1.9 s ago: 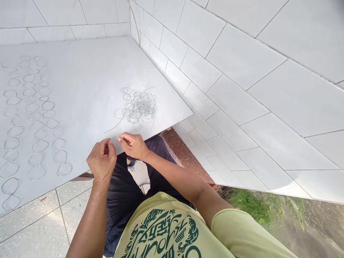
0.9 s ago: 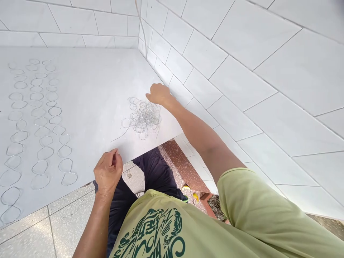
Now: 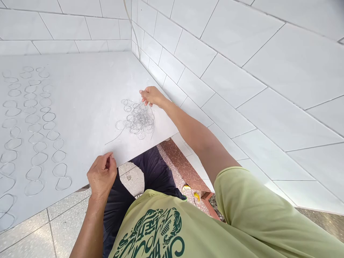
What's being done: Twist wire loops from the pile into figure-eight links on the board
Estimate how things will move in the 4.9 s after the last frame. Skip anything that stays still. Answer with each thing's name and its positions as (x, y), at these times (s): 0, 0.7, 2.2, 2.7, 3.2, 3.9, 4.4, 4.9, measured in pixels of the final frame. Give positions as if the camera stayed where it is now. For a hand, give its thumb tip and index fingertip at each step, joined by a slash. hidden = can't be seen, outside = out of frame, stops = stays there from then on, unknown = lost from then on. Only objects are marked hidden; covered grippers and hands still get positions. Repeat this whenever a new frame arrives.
thin wire loop: hidden hidden (153, 121) (150, 119) (118, 141) (119, 144) (120, 150) (119, 155)
left hand: (111, 157)/(114, 154) (111, 158)/(114, 154) (118, 142)/(116, 136) (112, 140)/(115, 139) (111, 151)/(118, 149) (118, 147)/(120, 150) (117, 149)/(118, 150) (117, 152)/(117, 155)
right hand: (140, 90)/(144, 95) (157, 116)/(155, 120) (155, 121)/(157, 120) (155, 115)/(159, 120) (126, 141)/(125, 143) (123, 144)/(124, 144) (122, 150)/(124, 150) (122, 153)/(123, 153)

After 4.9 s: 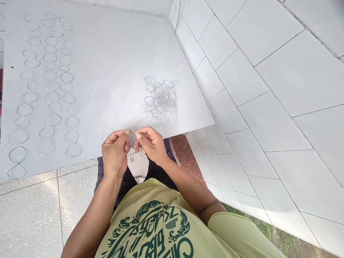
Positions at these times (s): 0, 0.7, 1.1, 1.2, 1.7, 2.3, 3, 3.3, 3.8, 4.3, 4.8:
thin wire loop: (133, 136) (132, 156) (131, 168) (130, 167) (131, 165) (136, 159) (133, 155) (133, 146) (127, 145) (132, 153) (138, 152)
left hand: (131, 131)/(130, 135) (138, 154)/(133, 156) (136, 170)/(130, 171) (135, 166)/(129, 168) (134, 164)/(131, 165) (141, 159)/(137, 162) (137, 152)/(132, 154) (127, 137)/(128, 139) (130, 142)/(131, 145) (136, 149)/(136, 153) (142, 148)/(139, 151)
right hand: (137, 134)/(136, 134) (147, 144)/(143, 151) (151, 154)/(148, 160) (155, 149)/(147, 154) (152, 142)/(151, 156) (146, 137)/(142, 140) (148, 127)/(146, 136) (148, 129)/(143, 134) (145, 133)/(142, 142) (147, 142)/(138, 141) (149, 144)/(142, 144)

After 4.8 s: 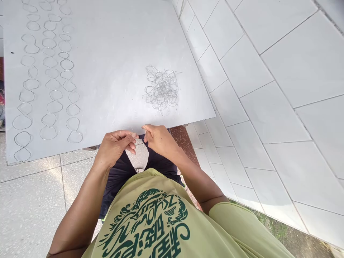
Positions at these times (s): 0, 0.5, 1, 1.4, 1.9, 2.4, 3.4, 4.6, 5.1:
thin wire loop: (137, 140) (138, 143) (138, 144) (137, 142) (135, 139) (137, 138) (132, 145) (130, 133) (131, 127)
left hand: (141, 136)/(138, 140) (142, 143)/(138, 145) (141, 147)/(138, 149) (140, 144)/(136, 146) (138, 136)/(134, 141) (139, 134)/(137, 134) (135, 141)/(135, 140) (122, 129)/(126, 129) (134, 139)/(122, 117)
right hand: (148, 134)/(141, 134) (149, 139)/(145, 145) (147, 142)/(143, 145) (141, 139)/(138, 141) (140, 134)/(134, 132) (143, 136)/(134, 133) (140, 137)/(128, 137) (143, 132)/(130, 130) (142, 126)/(133, 124)

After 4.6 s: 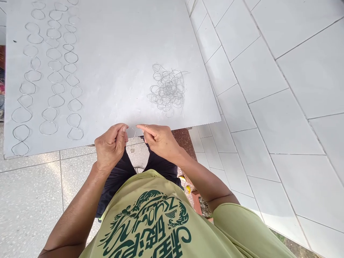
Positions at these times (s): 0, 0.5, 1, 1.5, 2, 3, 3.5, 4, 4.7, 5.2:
thin wire loop: (133, 133) (134, 126) (133, 129) (131, 127) (123, 130) (92, 40) (85, 8) (82, 4) outside outside
left hand: (124, 128)/(129, 128) (136, 140)/(125, 116) (133, 136)/(129, 125) (129, 134)/(120, 122) (111, 123)/(110, 118) (115, 157)/(120, 153) (110, 160)/(115, 160) unknown
right hand: (146, 132)/(133, 130) (145, 126)/(136, 124) (142, 127)/(135, 127) (141, 126)/(135, 124) (130, 132)/(140, 141) (95, 37)/(94, 39) (89, 9)/(86, 11) (89, 4)/(86, 7) (181, 61)/(184, 64) (172, 70)/(171, 69)

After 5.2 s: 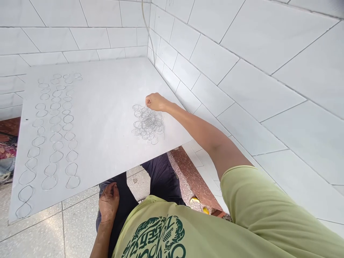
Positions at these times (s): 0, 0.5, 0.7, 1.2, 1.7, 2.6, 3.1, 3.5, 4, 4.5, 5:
thin wire loop: hidden hidden hidden hidden hidden hidden hidden (153, 117) (136, 129) (114, 156) (113, 167)
left hand: (114, 186)/(116, 184) (114, 185)/(115, 182) (114, 184)/(115, 182) (114, 183)/(116, 182) (114, 183)/(116, 182) (134, 188)/(136, 183) (134, 191)/(136, 187) (132, 193)/(134, 188) (124, 172)/(122, 165) (116, 164)/(108, 156) (111, 167)/(113, 166)
right hand: (150, 107)/(149, 108) (162, 108)/(161, 108) (163, 114)/(165, 111) (164, 115)/(165, 113) (169, 99)/(173, 100) (165, 104)/(166, 107) (147, 129)/(148, 132) (156, 113)/(157, 118) (140, 121)/(143, 125) (118, 147)/(121, 152) (120, 161)/(120, 165)

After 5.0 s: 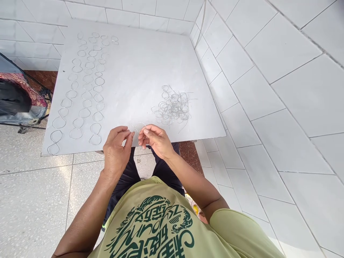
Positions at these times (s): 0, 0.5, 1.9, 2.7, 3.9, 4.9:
thin wire loop: (136, 134) (136, 137) (130, 147) (130, 145) (118, 67) (116, 56)
left hand: (133, 135)/(133, 134) (134, 137)/(134, 134) (128, 138)/(129, 143) (129, 135)/(128, 140) (131, 140)/(135, 137) (130, 141)/(134, 136)
right hand: (145, 130)/(141, 135) (146, 132)/(142, 136) (131, 147)/(131, 153) (135, 144)/(135, 148) (121, 65)/(121, 63) (120, 54)/(120, 57)

